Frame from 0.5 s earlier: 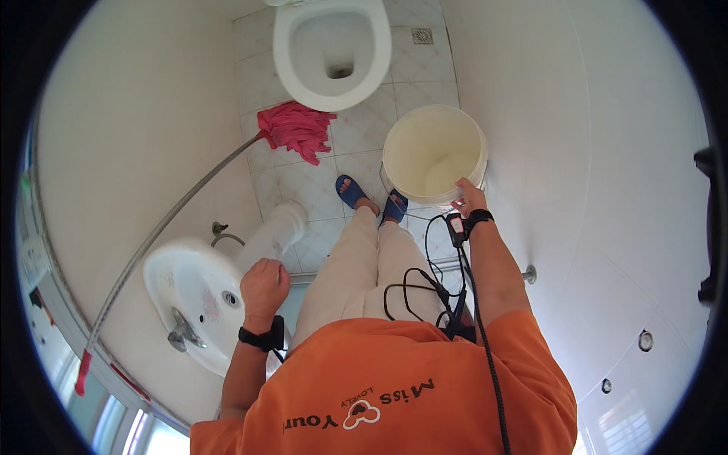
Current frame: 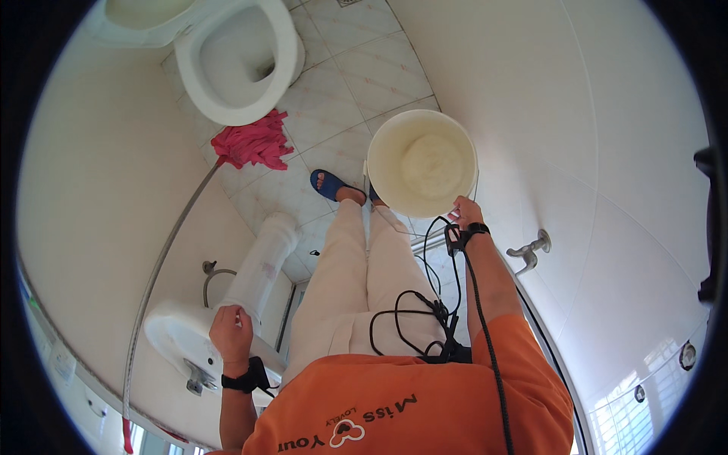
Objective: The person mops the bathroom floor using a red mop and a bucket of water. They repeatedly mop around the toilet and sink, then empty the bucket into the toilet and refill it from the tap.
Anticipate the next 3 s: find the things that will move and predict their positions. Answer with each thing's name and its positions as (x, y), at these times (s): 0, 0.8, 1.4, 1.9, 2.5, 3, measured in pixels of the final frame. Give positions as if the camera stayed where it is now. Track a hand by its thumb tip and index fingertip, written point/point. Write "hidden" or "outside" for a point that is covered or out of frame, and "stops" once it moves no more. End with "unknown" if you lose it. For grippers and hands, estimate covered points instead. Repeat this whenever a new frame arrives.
cream plastic bucket: (422, 164) (447, 213) (446, 219) (446, 219) hidden hidden
left hand: (240, 312)/(240, 312) (236, 313)/(237, 313) (244, 304)/(242, 305) (248, 301)/(246, 303) (228, 318)/(229, 316) (180, 438)/outside
right hand: (453, 200)/(454, 198) (466, 261)/(468, 263) (508, 266)/(509, 254) (521, 250)/(525, 237) (521, 146)/(525, 142) (268, 82)/(280, 61)

